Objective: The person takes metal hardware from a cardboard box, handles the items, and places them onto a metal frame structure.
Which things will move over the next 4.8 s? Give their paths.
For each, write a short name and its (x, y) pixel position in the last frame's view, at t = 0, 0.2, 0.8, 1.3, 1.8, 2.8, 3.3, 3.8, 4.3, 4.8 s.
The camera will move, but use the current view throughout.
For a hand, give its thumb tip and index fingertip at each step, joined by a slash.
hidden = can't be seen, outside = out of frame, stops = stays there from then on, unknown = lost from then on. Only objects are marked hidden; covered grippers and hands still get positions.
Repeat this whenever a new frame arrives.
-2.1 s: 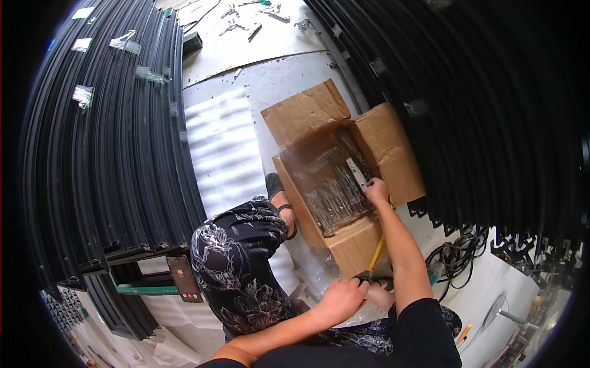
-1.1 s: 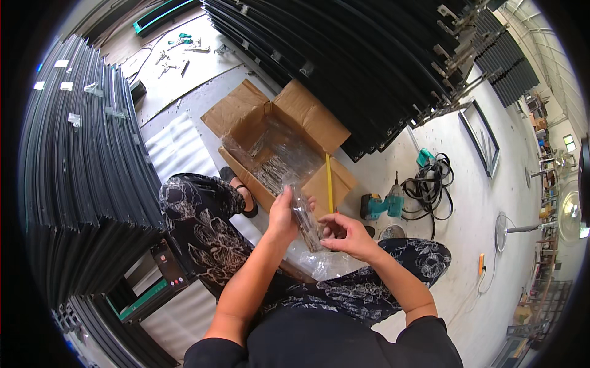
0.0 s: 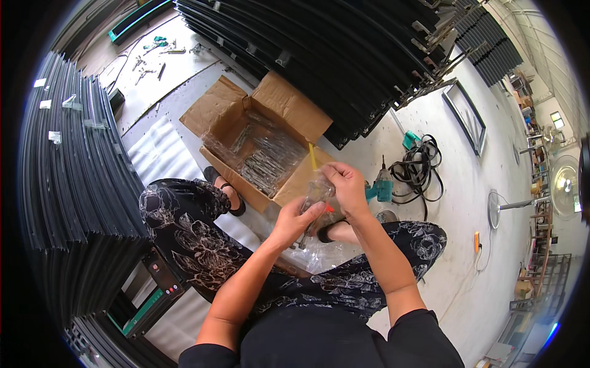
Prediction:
steel window hinge: (312, 213) (312, 212) (308, 199) (293, 195) (300, 206) (316, 188) (286, 189) (307, 201) (292, 193) (298, 193)
steel window hinge: hidden hidden hidden hidden hidden (282, 209) (277, 205) (294, 207) (273, 203) (248, 189)
clear plastic bag: (318, 195) (317, 194) (308, 196) (291, 179) (302, 194) (268, 169) (269, 183) (310, 204) (260, 185) (245, 170)
left hand: (321, 203)/(319, 207) (321, 200)/(318, 206) (316, 209)/(303, 201) (302, 187)/(302, 189) (309, 196)/(310, 203) (283, 175)/(290, 171) (279, 180)/(282, 179) (302, 204)/(298, 195) (266, 175)/(267, 174) (248, 175)/(248, 179)
right hand: (327, 163)/(320, 167) (324, 165)/(318, 169) (313, 173)/(318, 174) (322, 169)/(325, 172) (332, 209)/(337, 196) (346, 184)/(335, 183) (298, 198)/(301, 191) (315, 168)/(310, 178) (337, 157)/(316, 169) (314, 185)/(306, 186)

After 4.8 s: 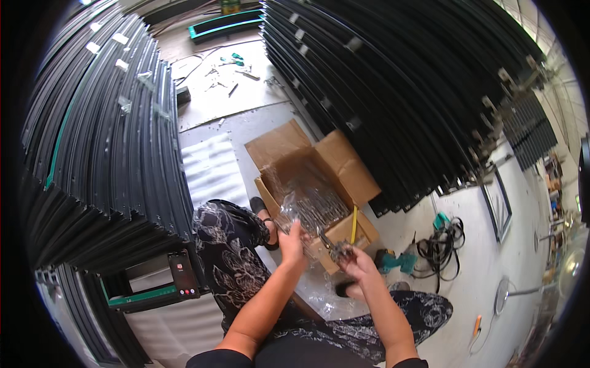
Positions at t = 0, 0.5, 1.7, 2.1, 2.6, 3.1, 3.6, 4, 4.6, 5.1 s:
steel window hinge: (293, 232) (306, 232) (346, 257) (346, 258) (356, 255) (338, 259) (324, 242) (321, 236) (324, 251) (357, 248)
clear plastic bag: (293, 213) (305, 213) (339, 231) (341, 237) (346, 249) (327, 262) (337, 257) (332, 293) hidden hidden
left hand: (297, 219)/(295, 222) (293, 217)/(305, 219) (332, 235)/(330, 228) (332, 231)/(334, 217) (336, 257)/(343, 247) (329, 235)/(328, 230) (312, 219)/(315, 219) (306, 216)/(309, 214) (320, 225)/(316, 229) (340, 235)/(338, 232)
right hand: (349, 244)/(341, 242) (288, 99)/(282, 105) (349, 265)/(345, 265) (352, 271)/(348, 268) (359, 257)/(356, 252) (344, 277)/(346, 264) (362, 260)/(363, 258) (371, 278)/(374, 268) (349, 231)/(344, 233) (416, 220)/(410, 219)

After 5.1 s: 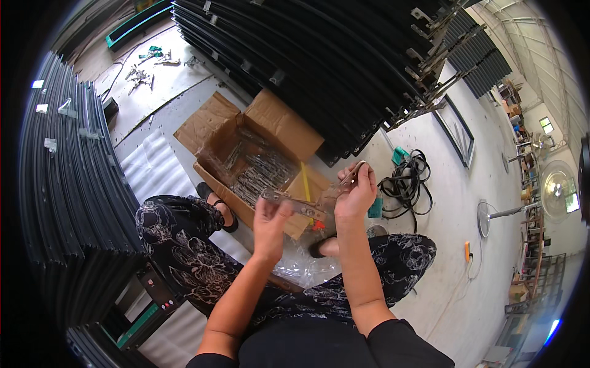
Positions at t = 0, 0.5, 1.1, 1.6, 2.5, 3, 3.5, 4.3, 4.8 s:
steel window hinge: (309, 208) (334, 201) (370, 163) (380, 153) (387, 146) (384, 143) (384, 141) (380, 141) (386, 135)
left hand: (285, 199)/(283, 196) (333, 194)/(329, 187) (366, 165)/(364, 154) (374, 156)/(371, 147) (381, 154)/(379, 145) (378, 156)/(377, 152) (376, 146)/(374, 139) (366, 151)/(367, 145) (335, 180)/(338, 174)
right hand: (367, 163)/(360, 163) (325, 207)/(333, 189) (356, 169)/(359, 164) (361, 163)/(365, 163) (368, 162)/(371, 161) (368, 164)/(372, 164) (366, 154)/(367, 154) (372, 147)/(377, 141) (372, 139)/(376, 141)

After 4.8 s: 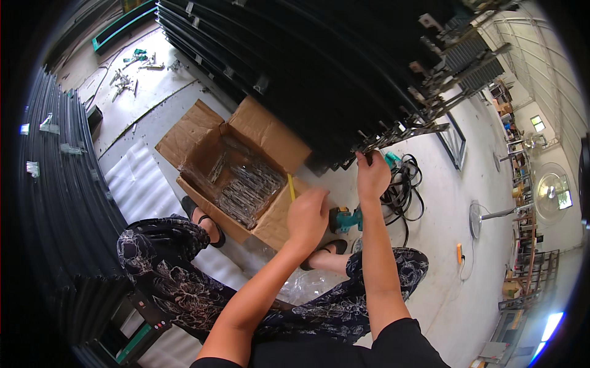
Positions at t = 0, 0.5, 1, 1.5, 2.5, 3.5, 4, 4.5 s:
steel window hinge: (378, 147) (384, 136) (397, 138) (372, 150) hidden hidden hidden hidden
steel window hinge: hidden hidden hidden hidden hidden (261, 216) (269, 254) (268, 251)
clear plastic bag: hidden hidden hidden hidden hidden (246, 204) (259, 239) (258, 238)
left hand: (323, 199)/(326, 192) (370, 149)/(369, 138) (381, 154)/(384, 149) (379, 243)/(384, 236) (304, 274)/(308, 269) (229, 218)/(229, 217) (238, 216)/(249, 213) (235, 216)/(245, 212)
right hand: (362, 152)/(366, 154) (352, 148)/(358, 153) (350, 158)/(356, 155) (352, 166)/(356, 162) (260, 211)/(261, 210) (276, 228)/(274, 226) (288, 269)/(285, 260) (282, 249)/(280, 255)

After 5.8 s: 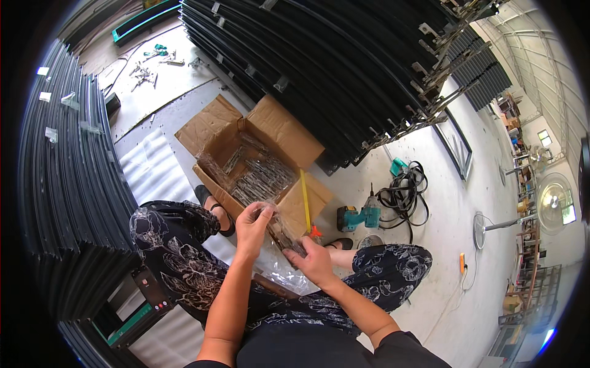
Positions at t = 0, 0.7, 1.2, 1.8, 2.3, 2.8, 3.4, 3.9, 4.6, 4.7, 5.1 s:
steel window hinge: (282, 236) (266, 232) (265, 228) (306, 225) (230, 205) (249, 209) (265, 218) (286, 221) (315, 204) (312, 200) (308, 210)
steel window hinge: hidden hidden hidden hidden (290, 244) (283, 212) stops
clear plastic bag: (276, 224) (261, 224) (262, 219) (300, 207) (277, 252) (277, 211) (281, 205) stops
left hand: (269, 206)/(272, 207) (243, 201)/(250, 205) (243, 197)/(248, 199) (262, 206)/(259, 197) (211, 190)/(216, 191) (236, 198)/(239, 195) (254, 200)/(254, 199) (273, 216)/(277, 223) (276, 209)/(270, 216) (283, 219)/(273, 222) (293, 229)/(293, 198)
right hand: (286, 249)/(297, 245) (270, 250)/(285, 250) (268, 234)/(268, 240) (302, 229)/(302, 232) (286, 245)/(294, 252) (285, 200)/(284, 210) (277, 222)/(275, 221) (284, 221)/(286, 226) (336, 212)/(339, 220) (339, 203)/(341, 212) (342, 196)/(352, 207)

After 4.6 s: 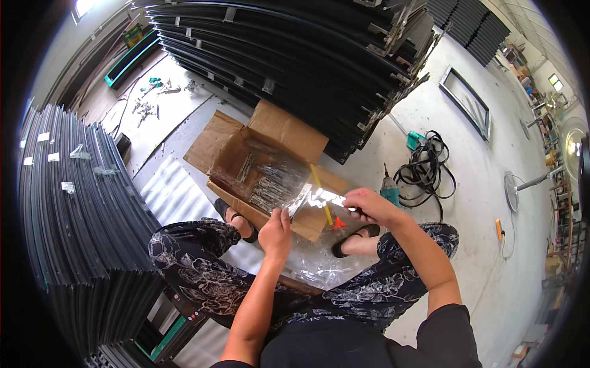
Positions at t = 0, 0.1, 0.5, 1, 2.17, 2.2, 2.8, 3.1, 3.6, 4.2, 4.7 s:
steel window hinge: (323, 197) (318, 194) (308, 206) (320, 223) hidden hidden hidden hidden hidden hidden hidden
steel window hinge: (299, 205) (299, 205) (299, 205) (299, 205) (296, 202) (296, 203) (299, 222) (293, 232) (303, 223) (323, 220) (297, 212)
clear plastic bag: (302, 198) (302, 198) (302, 198) (302, 198) (291, 206) (291, 207) (281, 212) (278, 221) (252, 194) hidden hidden
left hand: (286, 209)/(282, 217) (293, 218)/(285, 222) (298, 227)/(288, 197) (229, 207)/(223, 203) (218, 202)/(211, 202) (219, 203)/(212, 202) (267, 205)/(256, 200) (268, 201)/(271, 199) (217, 185)/(222, 188) (320, 231)/(315, 212) (301, 223)/(306, 214)
right hand: (344, 202)/(349, 210) (346, 192)/(350, 200) (343, 184)/(357, 194) (315, 219)/(321, 222) (307, 185)/(305, 183) (307, 187)/(305, 184) (295, 213)/(289, 213) (301, 215)/(283, 221) (316, 224)/(303, 230) (333, 207)/(330, 214) (301, 214)/(302, 205)

